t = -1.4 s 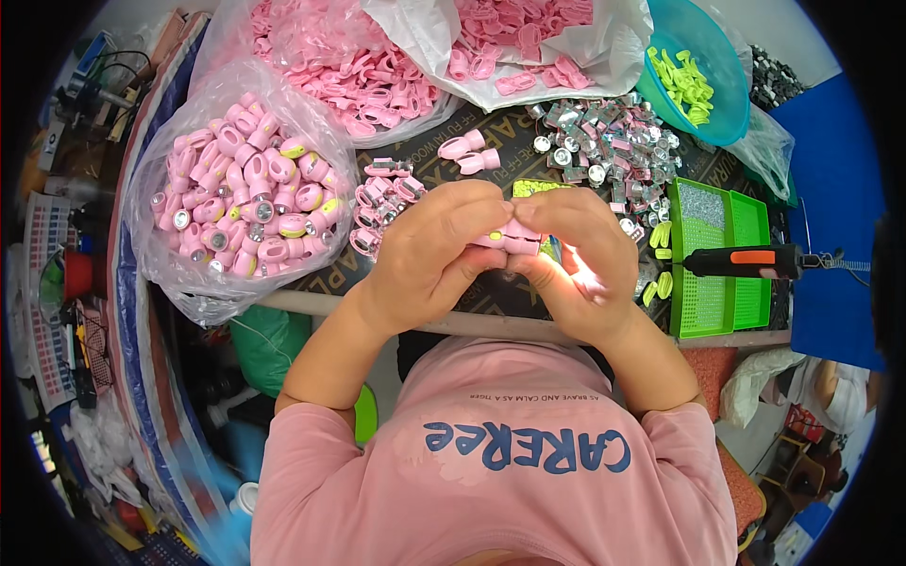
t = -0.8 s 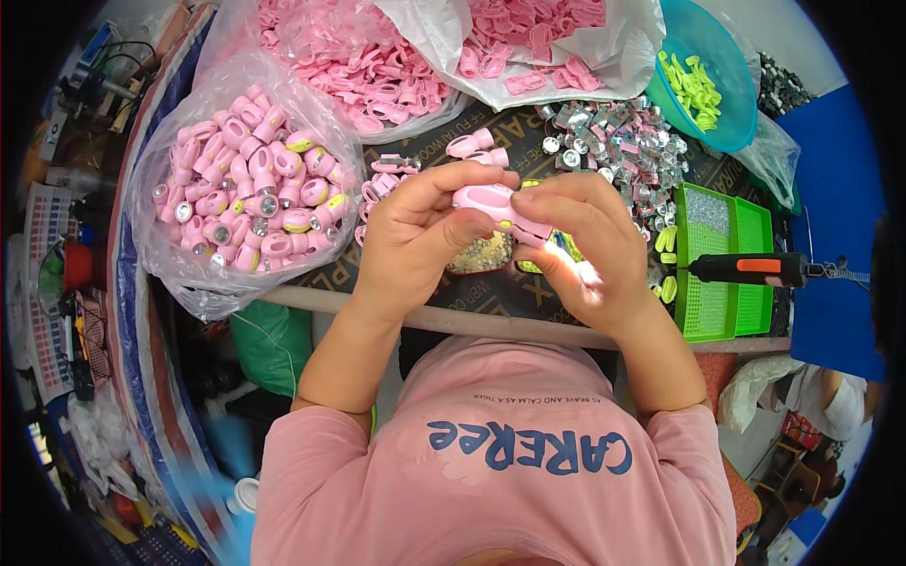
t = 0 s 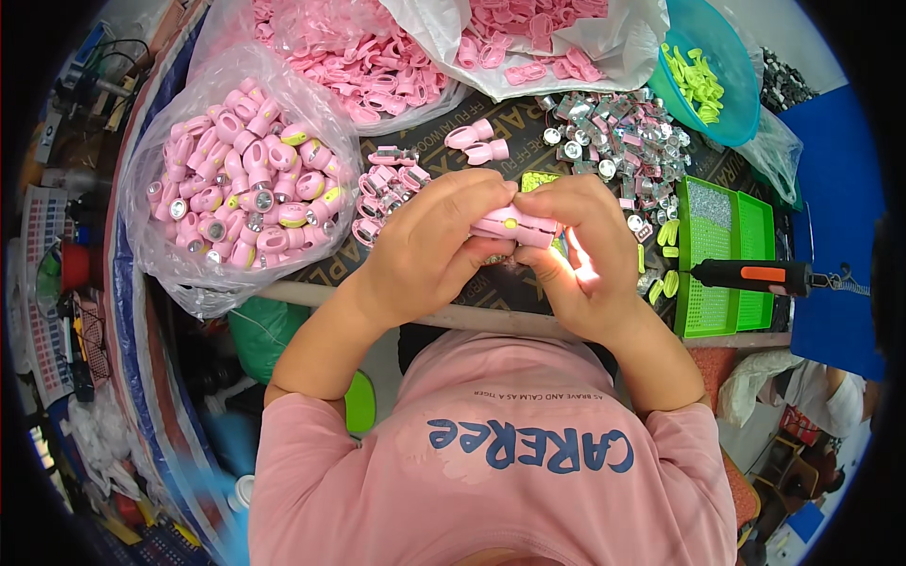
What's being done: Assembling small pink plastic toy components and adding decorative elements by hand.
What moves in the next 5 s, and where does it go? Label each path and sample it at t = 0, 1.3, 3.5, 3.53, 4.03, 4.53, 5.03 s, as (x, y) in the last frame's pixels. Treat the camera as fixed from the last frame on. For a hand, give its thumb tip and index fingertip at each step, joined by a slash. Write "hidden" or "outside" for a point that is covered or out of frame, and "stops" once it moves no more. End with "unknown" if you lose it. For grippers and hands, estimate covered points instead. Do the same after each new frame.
pink toy flashlight: (514, 226) (504, 245) (509, 199) (510, 199) (505, 208) (517, 197) (503, 211)
left hand: (503, 241)/(504, 189) (509, 266)/(507, 214) (484, 204)/(474, 165) (486, 208)/(475, 166) (488, 226)/(480, 172) (491, 221)/(484, 168) (491, 224)/(493, 178)
right hand: (520, 249)/(524, 204) (514, 261)/(516, 210) (521, 231)/(522, 184) (522, 229)/(524, 184) (524, 223)/(523, 192) (540, 195)/(516, 195) (522, 221)/(518, 170)

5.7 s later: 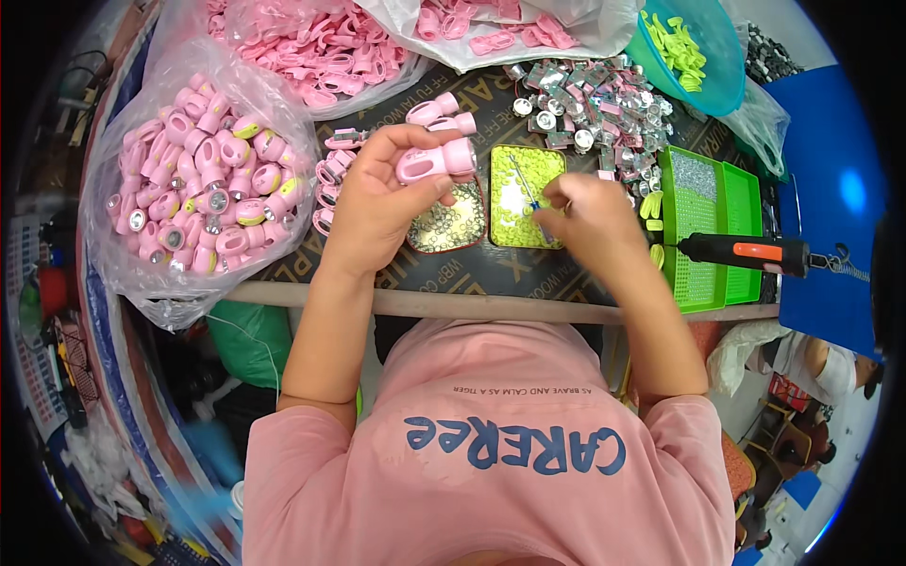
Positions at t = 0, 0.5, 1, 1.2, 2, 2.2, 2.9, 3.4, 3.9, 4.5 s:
pink toy flashlight: (436, 161) (435, 147) (449, 150) (443, 148) (391, 130) (405, 137) (470, 169) (479, 203) (457, 196) (445, 171)
small blue-handled screwdriver: (529, 195) (546, 165) (509, 165) (492, 166) (463, 174) (527, 189) hidden hidden hidden (529, 198)
left hand: (442, 179)/(434, 138) (422, 143)/(442, 120) (446, 146)/(461, 132) (446, 150)/(455, 130) (385, 131)/(391, 113) (388, 129)/(405, 113) (475, 199)/(467, 138) (467, 222)/(478, 168) (455, 215)/(465, 164) (442, 182)/(439, 150)
right hand: (550, 214)/(553, 198) (567, 186)/(566, 175) (552, 185)/(535, 163) (534, 200)/(520, 169) (510, 211)/(497, 190) (553, 201)/(545, 193) (491, 194)/(486, 144) (487, 221)/(492, 176) (512, 215)/(496, 185) (553, 207)/(552, 201)

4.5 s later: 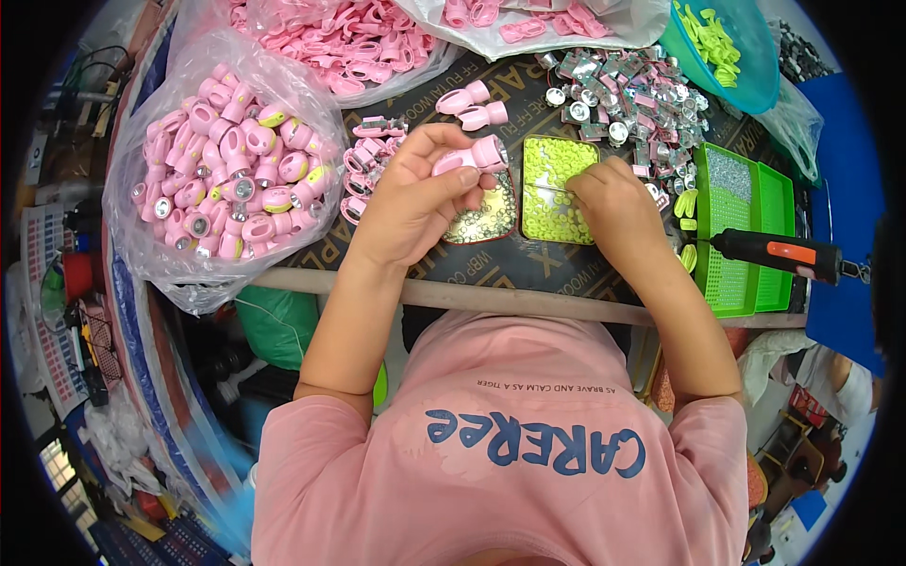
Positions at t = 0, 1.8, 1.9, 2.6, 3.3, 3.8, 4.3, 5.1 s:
pink toy flashlight: (471, 160) (462, 150) (470, 149) (459, 163) (441, 163) (442, 173) (432, 164) (455, 174)
small blue-handled screwdriver: (559, 190) (498, 164) (492, 162) (486, 171) (479, 171) (481, 182) (511, 177) (500, 191)
left hand: (468, 171)/(466, 138) (459, 155)/(465, 131) (461, 154)/(464, 128) (482, 181)/(471, 125) (465, 176)/(451, 124) (473, 192)/(460, 129) (453, 182)/(437, 131) (478, 192)/(455, 149)
right hand: (583, 200)/(583, 193) (526, 200)/(513, 179) (519, 198)/(503, 171) (508, 206)/(508, 196) (511, 208)/(500, 185) (504, 202)/(496, 183) (539, 201)/(530, 184) (531, 213)/(524, 200)

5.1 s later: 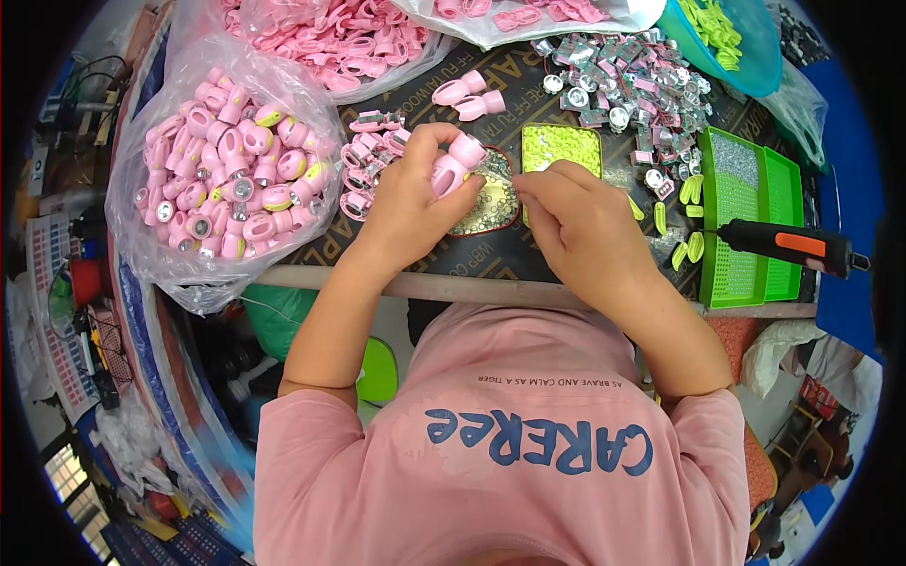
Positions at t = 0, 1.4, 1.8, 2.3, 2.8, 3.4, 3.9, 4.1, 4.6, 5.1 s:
pink toy flashlight: (456, 166) (500, 176) (511, 155) (473, 158) (471, 158) (481, 169) (470, 177) (465, 171) (470, 163) (477, 176)
small blue-handled screwdriver: (501, 181) hidden hidden (573, 190) (560, 190) (489, 181) (479, 181) (472, 175) (556, 164) (561, 171)
left hand: (479, 183)/(456, 140) (505, 206)/(493, 117) (491, 166)/(495, 136) (473, 171)/(461, 129) (473, 165)/(470, 129) (489, 187)/(485, 150) (490, 194)/(467, 146) (485, 187)/(454, 135) (486, 177)/(460, 137) (489, 203)/(464, 163)
right hand: (534, 204)/(526, 191) (519, 195)/(506, 157) (516, 181)/(519, 147) (585, 189)/(589, 170) (578, 208)/(574, 194) (535, 205)/(504, 182) (509, 214)/(483, 184) (509, 215)/(479, 183) (580, 180)/(568, 161) (481, 194)/(475, 156)

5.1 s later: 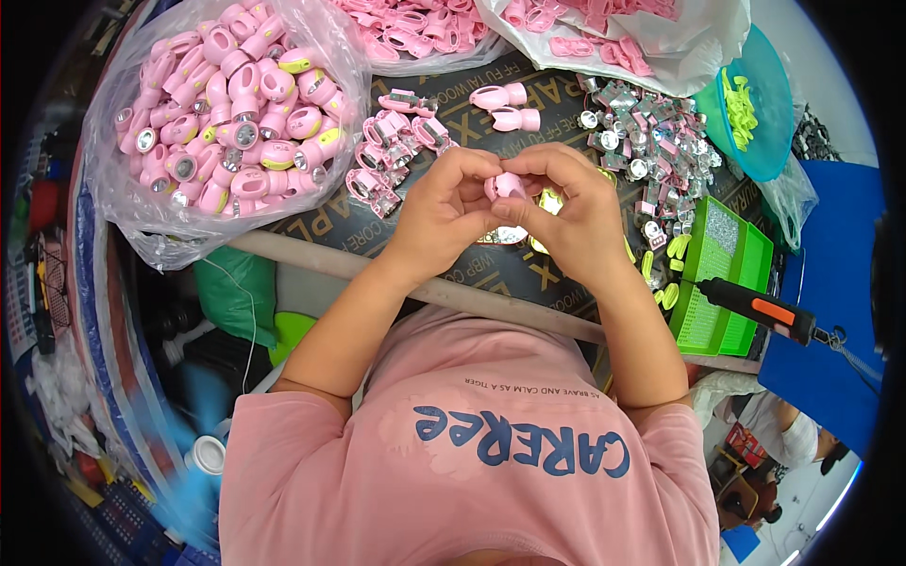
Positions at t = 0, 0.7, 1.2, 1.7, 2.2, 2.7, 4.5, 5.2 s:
pink toy flashlight: (505, 188) (475, 167) (489, 168) (486, 169) (494, 169) (499, 168) (493, 169) (466, 154)
pink flashlight shell half: (511, 185) (582, 150) hidden hidden hidden hidden hidden hidden
left hand: (508, 216)/(496, 171) (478, 188)/(459, 141) (490, 187)/(466, 143) (478, 163)/(479, 140) (499, 176)/(499, 153) (505, 176)/(502, 161) (498, 173)/(489, 158) (470, 153)/(463, 136)
right hand: (504, 206)/(511, 168) (577, 162)/(576, 138) (529, 179)/(533, 178) (525, 183)/(533, 176) (540, 171)/(533, 173) (523, 178)/(529, 179) (514, 172)/(524, 174) (522, 173)/(525, 147)

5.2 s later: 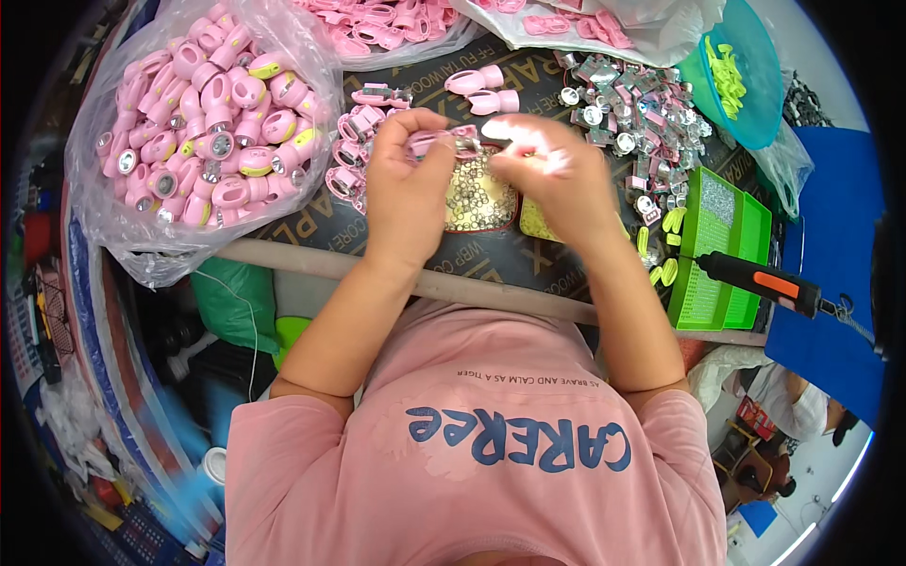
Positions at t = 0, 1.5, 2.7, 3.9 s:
pink toy flashlight: (446, 141) (455, 137) (444, 139) (477, 162)
pink flashlight shell half: hidden hidden (564, 167) (478, 156)
left hand: (449, 141)/(441, 124) (456, 141)/(471, 115) (440, 158)/(438, 116) (474, 188)/(464, 127)
right hand: (505, 157)/(506, 130) (491, 147)/(489, 139) (574, 181)/(582, 163) (510, 181)/(503, 143)

